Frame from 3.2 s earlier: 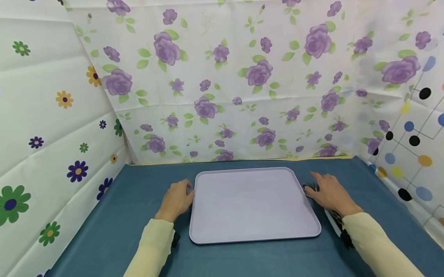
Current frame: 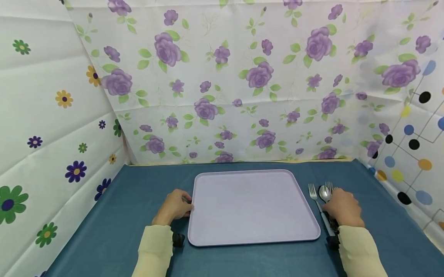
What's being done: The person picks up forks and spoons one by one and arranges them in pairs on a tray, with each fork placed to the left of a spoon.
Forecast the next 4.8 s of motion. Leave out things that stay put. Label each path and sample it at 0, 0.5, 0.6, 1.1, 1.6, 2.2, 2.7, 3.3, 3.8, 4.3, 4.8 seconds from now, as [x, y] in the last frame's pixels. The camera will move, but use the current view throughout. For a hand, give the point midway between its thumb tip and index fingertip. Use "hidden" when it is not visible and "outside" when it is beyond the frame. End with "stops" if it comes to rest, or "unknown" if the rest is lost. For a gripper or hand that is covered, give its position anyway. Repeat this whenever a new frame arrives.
fork with light blue handle: [321, 211] [321, 211] [321, 211] [321, 211] [321, 210] [320, 210] [320, 207] [321, 205] [318, 202] [313, 199] [307, 198]
right hand: [324, 202] [324, 201] [324, 203] [317, 213] [319, 214] [317, 212] [315, 207] [317, 203] [313, 202] [309, 201] [302, 202]

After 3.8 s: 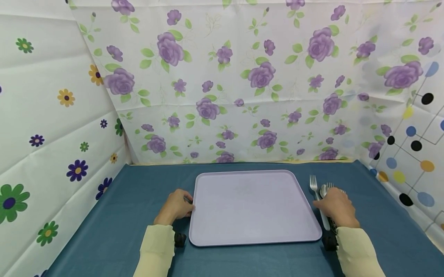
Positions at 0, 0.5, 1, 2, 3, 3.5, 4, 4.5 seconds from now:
fork with light blue handle: [319, 202] [315, 200] [308, 199] [293, 200] [281, 200] [277, 201] [270, 202] [264, 202]
right hand: [315, 203] [310, 202] [304, 203] [290, 204] [277, 204] [272, 204] [265, 204] [260, 204]

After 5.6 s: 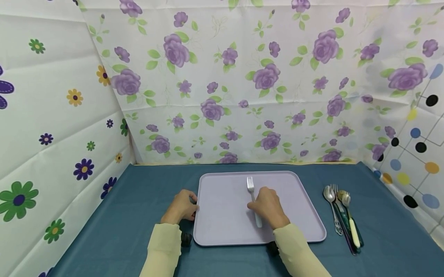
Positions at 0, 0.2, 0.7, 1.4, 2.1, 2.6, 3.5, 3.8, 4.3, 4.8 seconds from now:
fork with light blue handle: [254, 202] [252, 202] [245, 202] [237, 203] [229, 203] [224, 203] [216, 204] [214, 204] [212, 206] [210, 204]
right hand: [251, 204] [248, 205] [242, 205] [234, 205] [226, 205] [221, 204] [213, 204] [210, 205] [208, 204] [206, 203]

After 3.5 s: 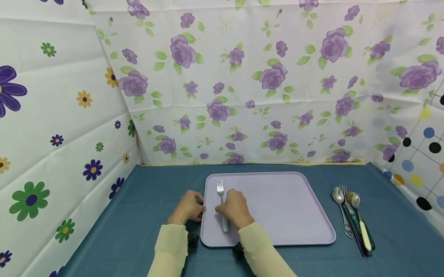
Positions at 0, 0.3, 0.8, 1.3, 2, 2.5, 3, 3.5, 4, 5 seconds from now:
right hand: [219, 205] [216, 205] [215, 205] [213, 203] [213, 202] [215, 206] [224, 208] [241, 208] [255, 208] [284, 208]

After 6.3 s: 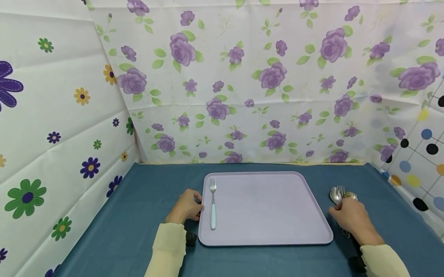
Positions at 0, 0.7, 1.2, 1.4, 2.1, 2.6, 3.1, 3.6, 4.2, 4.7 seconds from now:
silver spoon with ornate handle: [341, 212] [341, 212] [341, 212] [341, 212] [341, 212] [340, 212] [337, 211] [328, 207] [315, 204] [305, 203]
right hand: [328, 212] [337, 215] [336, 210] [336, 211] [333, 216] [333, 214] [331, 212] [321, 213] [308, 211] [300, 208]

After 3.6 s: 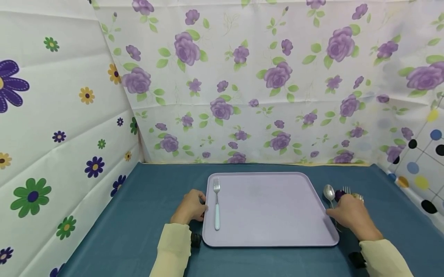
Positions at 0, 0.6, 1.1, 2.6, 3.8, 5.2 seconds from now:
silver spoon with ornate handle: [334, 209] [320, 206] [311, 204] [290, 201] [276, 201] [257, 202]
right hand: [327, 214] [313, 212] [305, 210] [286, 206] [273, 207] [255, 208]

